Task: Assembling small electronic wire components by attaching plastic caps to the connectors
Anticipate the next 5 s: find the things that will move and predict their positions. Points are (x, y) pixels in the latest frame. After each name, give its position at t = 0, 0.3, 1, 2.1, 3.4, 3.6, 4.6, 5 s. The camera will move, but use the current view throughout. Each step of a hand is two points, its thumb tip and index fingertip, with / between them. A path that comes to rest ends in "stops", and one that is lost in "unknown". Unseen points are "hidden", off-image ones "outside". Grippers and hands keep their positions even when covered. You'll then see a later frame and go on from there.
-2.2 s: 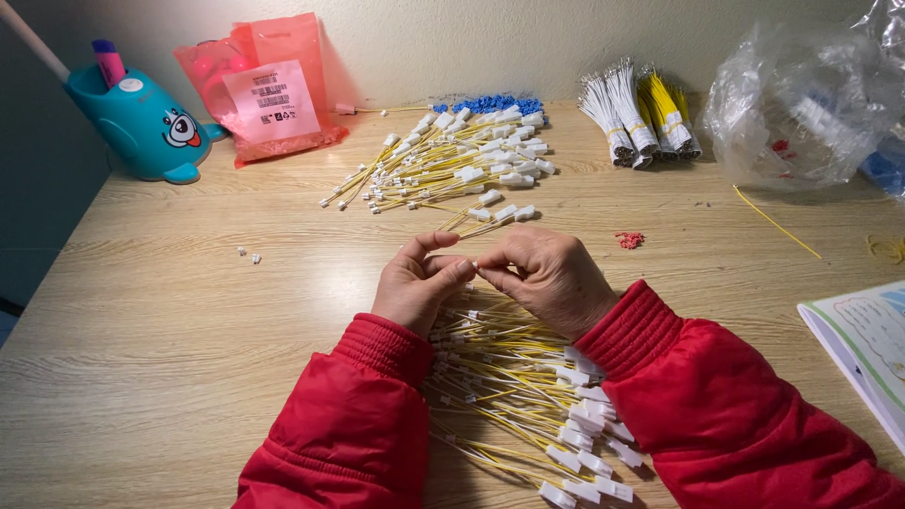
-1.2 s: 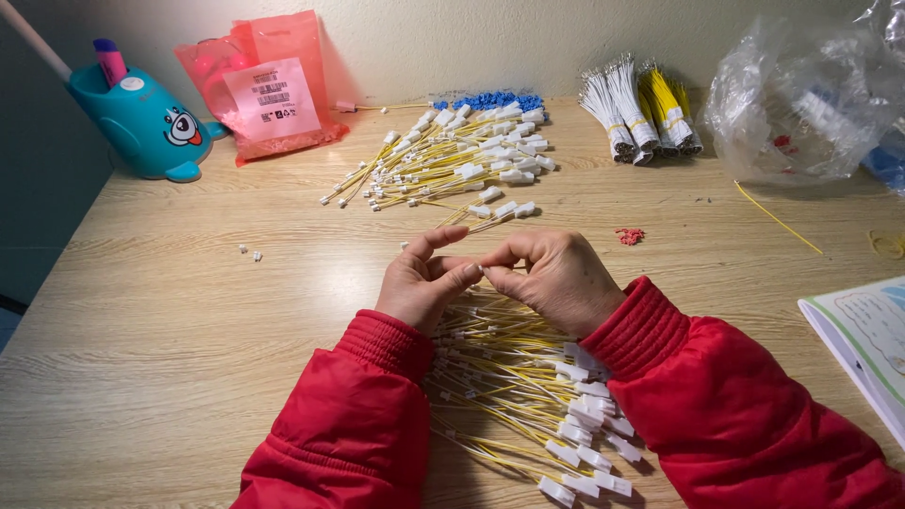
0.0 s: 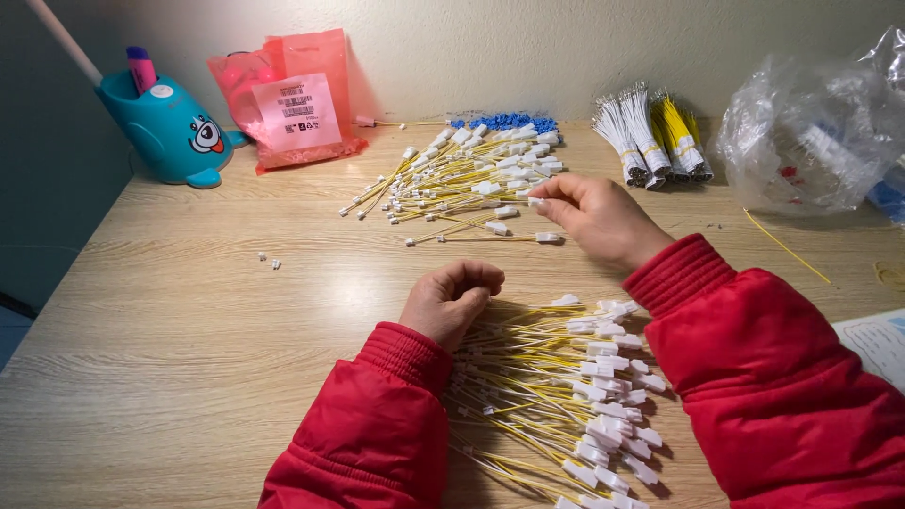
yellow wire with white connectors: (484, 201) (509, 240) (540, 255) (517, 266) (521, 268) (522, 270) (505, 268) (501, 270)
left hand: (488, 291)/(499, 271) (460, 260)/(451, 238) (467, 260)/(465, 250) (463, 264)/(458, 252) (470, 267)/(463, 255) (470, 267)/(464, 254) (494, 267)/(489, 258) (488, 265)/(484, 260)
right hand: (539, 206)/(529, 202) (585, 245)/(571, 239) (616, 260)/(606, 246) (653, 258)/(639, 256) (621, 251)/(629, 260) (618, 249)/(625, 255) (488, 256)/(486, 268) (495, 260)/(481, 258)

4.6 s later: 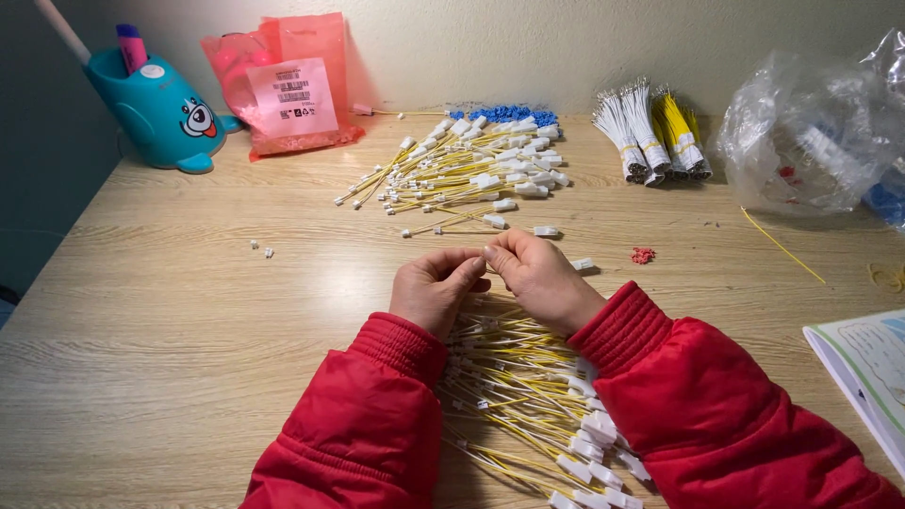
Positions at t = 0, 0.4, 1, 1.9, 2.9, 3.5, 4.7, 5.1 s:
left hand: (491, 260)/(486, 251) (485, 257)/(481, 252) (483, 260)/(485, 261) (484, 268)/(487, 267) (474, 258)/(468, 244) (475, 260)/(479, 263) stops
right hand: (485, 248)/(483, 260) (492, 252)/(478, 250) (494, 261)/(481, 247) (489, 268)/(485, 270) (489, 267)/(482, 264) (494, 263)/(495, 268) (494, 268)/(490, 271) (492, 271)/(492, 274)

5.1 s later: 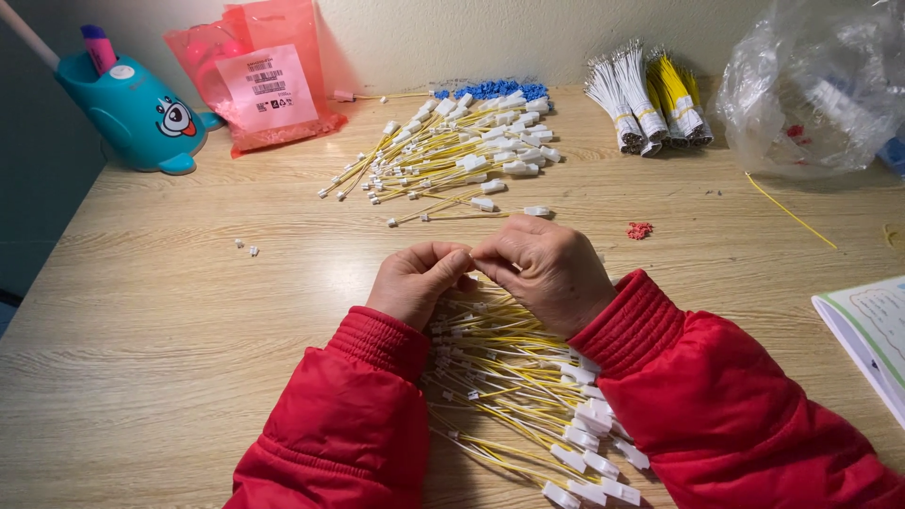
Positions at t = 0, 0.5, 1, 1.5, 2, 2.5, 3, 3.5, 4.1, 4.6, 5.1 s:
yellow wire with white connectors: (489, 259) (493, 260) (525, 285) hidden hidden hidden hidden hidden hidden hidden hidden
yellow wire with white connectors: (479, 215) (479, 215) (478, 215) (492, 222) (514, 244) (511, 249) (504, 243) (512, 256) (518, 257) (523, 259) (490, 252)
left hand: (465, 256)/(467, 255) (473, 259)/(475, 256) (493, 275)/(492, 274) (472, 254)/(466, 234) (446, 239)/(449, 227) (443, 244)/(445, 237) (451, 245)/(449, 237) (457, 248)/(455, 239) (462, 251)/(459, 241) (471, 254)/(469, 241) (471, 248)/(471, 242)
right hand: (475, 259)/(474, 263) (485, 260)/(484, 264) (524, 218)/(526, 222) (531, 218)/(535, 219) (553, 249)/(554, 239) (561, 249)/(568, 235) (651, 222)/(630, 229) (635, 225)/(622, 225) (608, 230)/(620, 236) (542, 214)/(536, 227) (474, 237)/(476, 244)

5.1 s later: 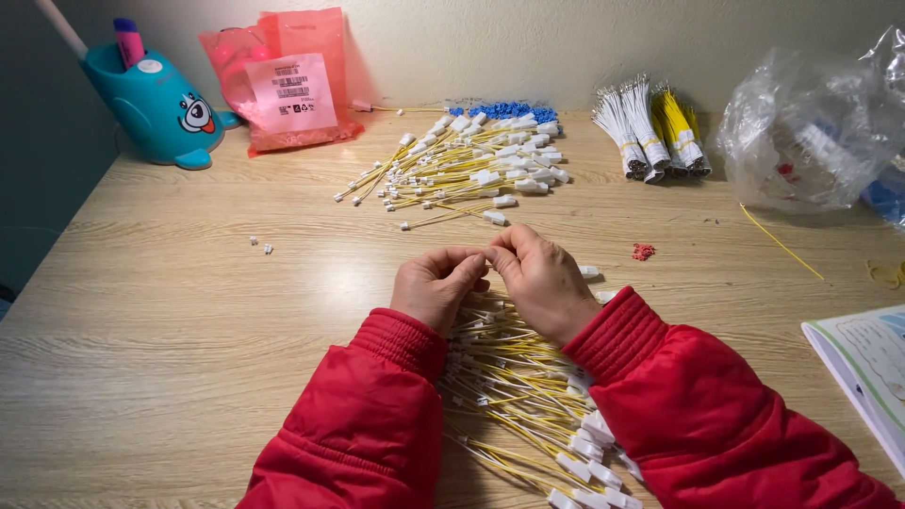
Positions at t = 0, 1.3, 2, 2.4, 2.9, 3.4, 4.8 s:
right hand: (491, 247)/(491, 255) (484, 255)/(472, 247) (487, 263)/(481, 262) (496, 252)/(493, 252) (496, 257)/(494, 255) (490, 262)/(491, 266) (505, 265)/(498, 260)

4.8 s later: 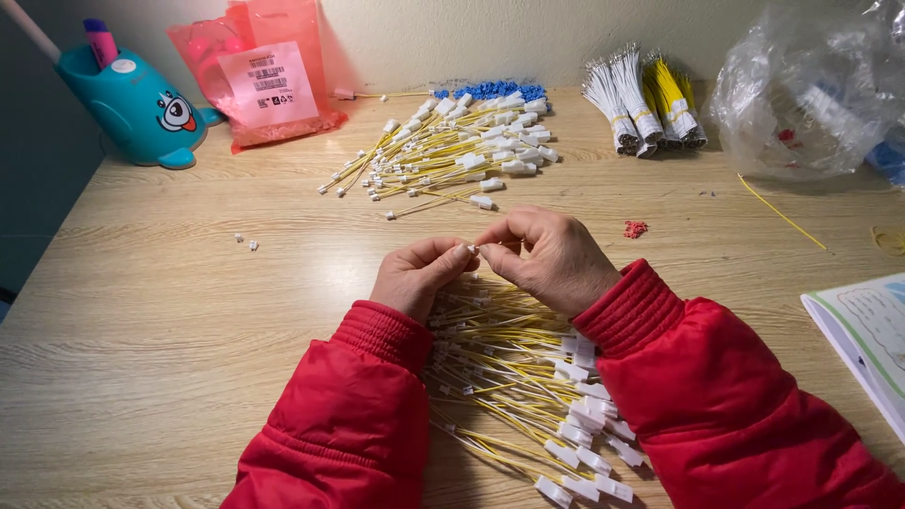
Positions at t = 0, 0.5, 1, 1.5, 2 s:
yellow wire with white connectors: (437, 191) (437, 191) (433, 187) (458, 186) (508, 238)
left hand: (472, 250)/(474, 248) (488, 266)/(486, 265) (486, 259)/(486, 265) (454, 242)/(454, 228) (437, 241)/(439, 229)
right hand: (487, 251)/(480, 246) (502, 269)/(498, 274) (495, 188)/(485, 182) (526, 205)/(522, 190) (575, 252)/(570, 236)

